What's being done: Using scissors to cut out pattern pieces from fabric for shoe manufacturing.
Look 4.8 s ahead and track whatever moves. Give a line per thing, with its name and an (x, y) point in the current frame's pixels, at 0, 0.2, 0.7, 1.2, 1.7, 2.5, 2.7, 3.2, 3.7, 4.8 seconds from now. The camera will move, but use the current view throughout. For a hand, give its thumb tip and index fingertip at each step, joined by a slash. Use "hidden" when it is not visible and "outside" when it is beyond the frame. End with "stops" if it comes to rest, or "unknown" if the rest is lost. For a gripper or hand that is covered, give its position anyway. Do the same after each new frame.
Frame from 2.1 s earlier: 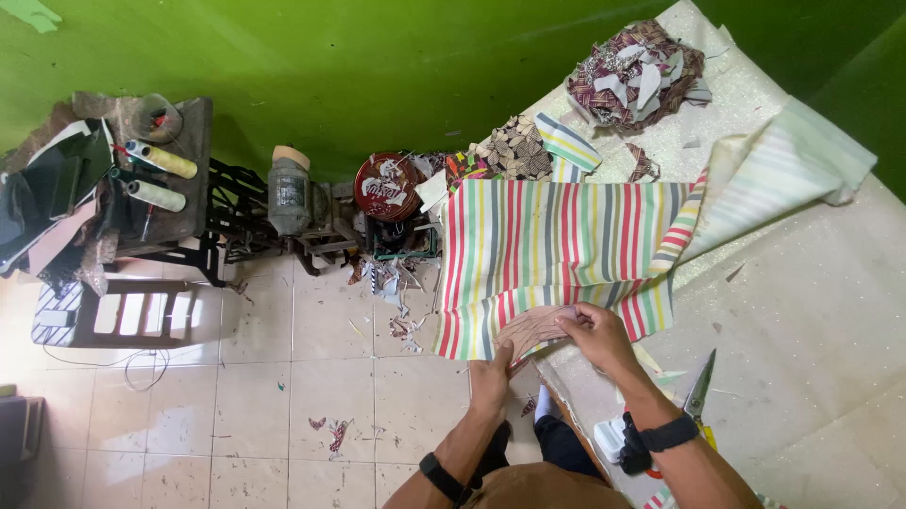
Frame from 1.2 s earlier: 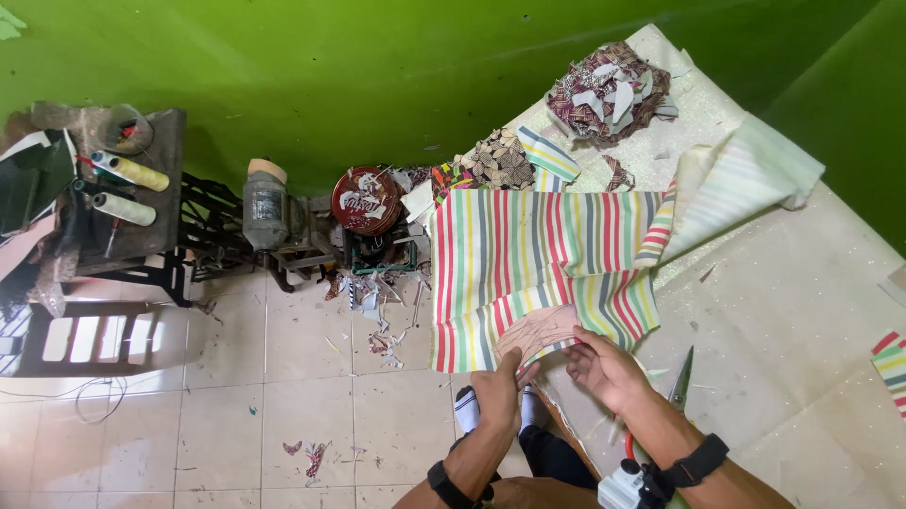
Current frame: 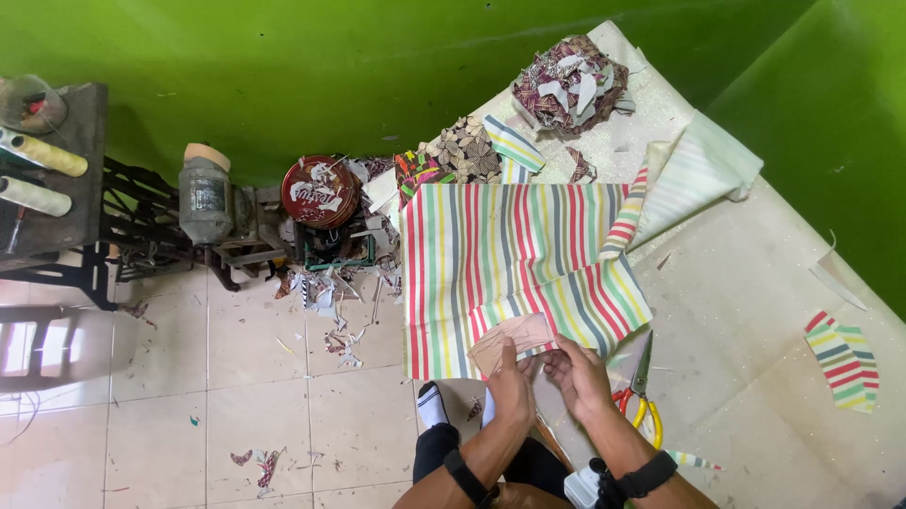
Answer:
left hand: (507, 341)/(511, 335) (510, 346)/(515, 338) (509, 349)/(520, 339) (478, 351)/(499, 343) (474, 349)/(501, 348) (468, 354)/(498, 347) (458, 352)/(490, 353) (468, 351)/(498, 355) (468, 350)/(501, 355) (484, 354)/(489, 349)

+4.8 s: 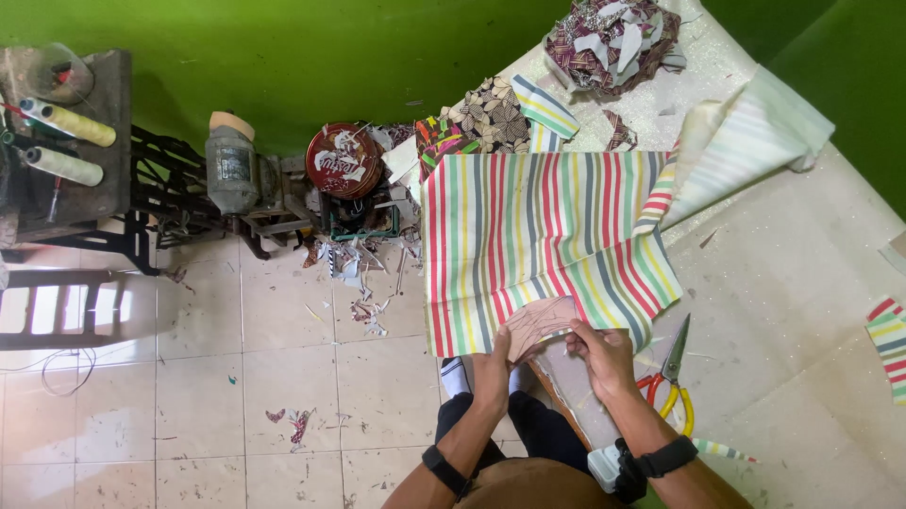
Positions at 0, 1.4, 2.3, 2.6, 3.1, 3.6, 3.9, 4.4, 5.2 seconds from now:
pinkish-brown cardboard pattern template: (538, 322) (537, 320) (535, 321) (536, 320) (536, 318) (530, 312) (527, 304) (529, 305) (549, 313)
scissors with red and yellow handles: (667, 375) (667, 375) (667, 375) (667, 375) (667, 375) (662, 366) (659, 362) (645, 412) (604, 364)
left hand: (501, 330)/(508, 324) (515, 347)/(508, 372) (530, 331)/(515, 319) (533, 328)/(526, 317) (538, 321)/(532, 312) (535, 316)/(524, 306) (530, 311)/(522, 300) (531, 313)/(526, 308) (553, 319)/(543, 307)
right hand: (575, 325)/(574, 321) (575, 322)/(578, 318) (574, 321)/(574, 321) (574, 321)/(575, 319) (583, 332)/(579, 335) (638, 395)/(674, 385) (633, 395)/(669, 393) (641, 443)/(627, 425) (621, 380)/(594, 377)

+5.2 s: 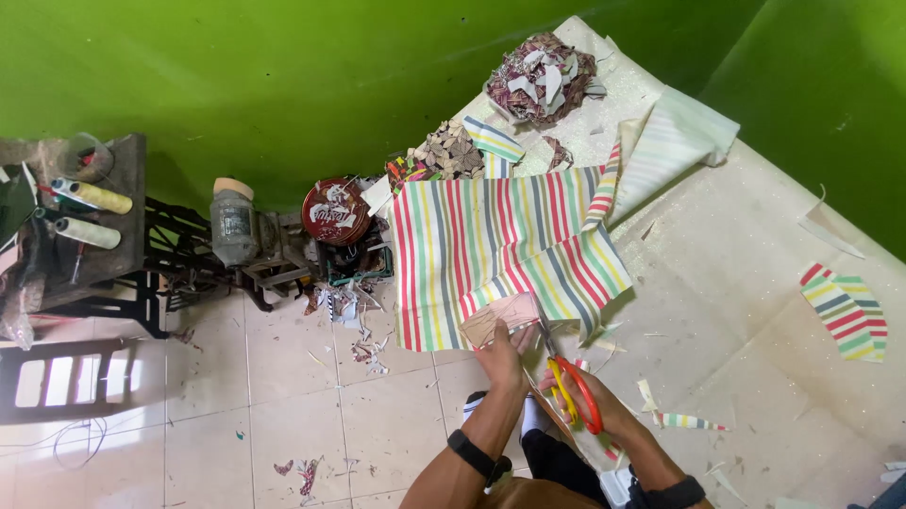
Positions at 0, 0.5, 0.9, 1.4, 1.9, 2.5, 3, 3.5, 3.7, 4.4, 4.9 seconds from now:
large striped fabric sheet: (507, 245) (509, 243) (506, 243) (513, 245) (508, 244) (498, 241) (494, 238) (488, 233) (487, 231) (482, 231) (480, 232)
scissors with red and yellow handles: (553, 359) (554, 356) (556, 356) (560, 351) (553, 341) (565, 346) (576, 311) (562, 297) (564, 297) (555, 295) (542, 294)
left hand: (502, 321)/(495, 313) (504, 319)/(494, 315) (501, 320)/(494, 315) (508, 324)/(497, 319) (504, 323)/(496, 317) (494, 324)/(493, 318) (489, 324)/(495, 318) (486, 327)/(493, 325) stops
right hand: (564, 369)/(547, 373) (559, 373)/(546, 378) (553, 374)/(556, 389) (557, 371)/(557, 381) (553, 361)/(550, 372) (576, 361)/(566, 372) (589, 305)/(592, 333) (577, 297)/(580, 311) (585, 298)/(586, 309) (574, 296)/(575, 306) (558, 292)/(563, 303)

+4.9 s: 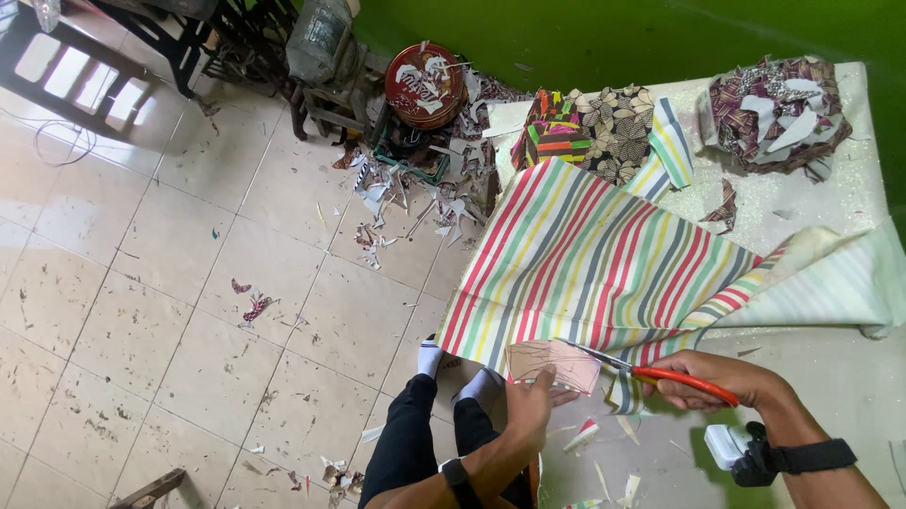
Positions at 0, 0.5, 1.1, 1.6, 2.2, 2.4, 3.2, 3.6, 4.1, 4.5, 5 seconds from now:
large striped fabric sheet: (612, 263) (610, 259) (609, 259) (607, 260) (609, 263) (613, 265) (619, 275) (640, 281) (764, 364) outside outside
pinkish-brown cardboard pattern template: (553, 363) (554, 363) (557, 365) (556, 366) (558, 368) (558, 367) (559, 362) (577, 356) (814, 300) outside outside
scissors with red and yellow handles: (631, 369) (619, 363) (613, 350) (606, 348) (606, 348) (641, 370) (610, 342) (640, 340) (875, 483) (697, 448) outside
left hand: (550, 368)/(551, 358) (551, 366)/(549, 357) (552, 367)/(553, 360) (550, 368)/(551, 362) (553, 371)/(555, 365) (554, 369)/(556, 363) (562, 371)/(562, 358) (576, 352)/(570, 342) (820, 290)/(816, 274) outside outside
right hand: (656, 388)/(648, 395) (644, 384)/(646, 387) (637, 370)/(646, 372) (630, 365)/(632, 369) (628, 365)/(637, 368) (668, 395)/(655, 390) (587, 375)/(602, 364) (608, 374)/(622, 354) (802, 484)/(802, 483) (700, 494)/(715, 473) outside

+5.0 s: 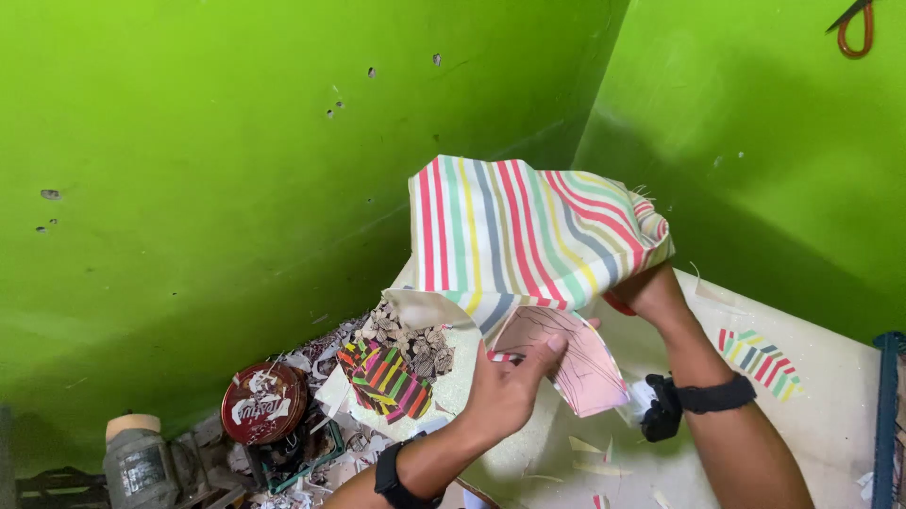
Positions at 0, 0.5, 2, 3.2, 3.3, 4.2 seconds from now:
large striped fabric sheet: (538, 240) (555, 332) (503, 374) (483, 377) (491, 373) (479, 373)
pinkish-brown cardboard pattern template: (563, 351) (541, 444) outside outside outside outside
scissors with red and yellow handles: (617, 303) (611, 419) outside outside outside outside
left hand: (559, 336)/(569, 322) (536, 438)/(537, 411) outside outside outside outside
right hand: (591, 264)/(593, 232) (593, 384)/(600, 350) outside outside outside outside

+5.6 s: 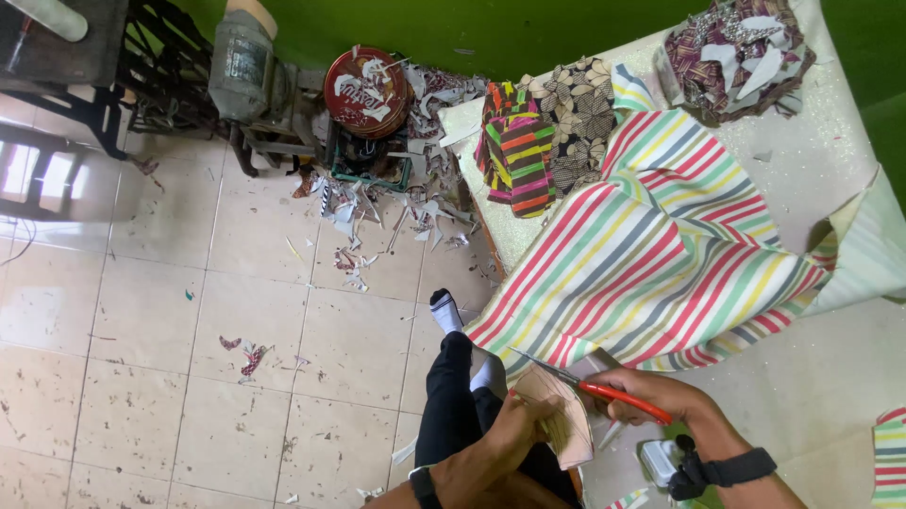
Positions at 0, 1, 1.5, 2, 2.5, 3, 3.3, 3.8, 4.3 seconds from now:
pinkish-brown cardboard pattern template: (559, 410) (546, 409) (537, 425) (541, 435) (536, 441) stops
scissors with red and yellow handles: (580, 385) (650, 378) (609, 362) (605, 367) (590, 367) (579, 371) (573, 375) (566, 381) (559, 386)
left hand: (557, 399)/(562, 394) (543, 402)/(547, 384) (539, 414)/(545, 399) (546, 423)/(553, 403) (538, 429)/(548, 412) (536, 429)/(545, 414) (539, 429)/(549, 412) (540, 434)/(549, 418) (544, 440)/(554, 425)
right hand: (605, 411)/(585, 399) (695, 423)/(696, 396) (642, 379)/(634, 380) (653, 397)/(629, 376) (643, 402)/(625, 371) (630, 403)/(622, 372) (620, 409)/(614, 373) (611, 420)/(603, 390) (604, 423)/(605, 393)

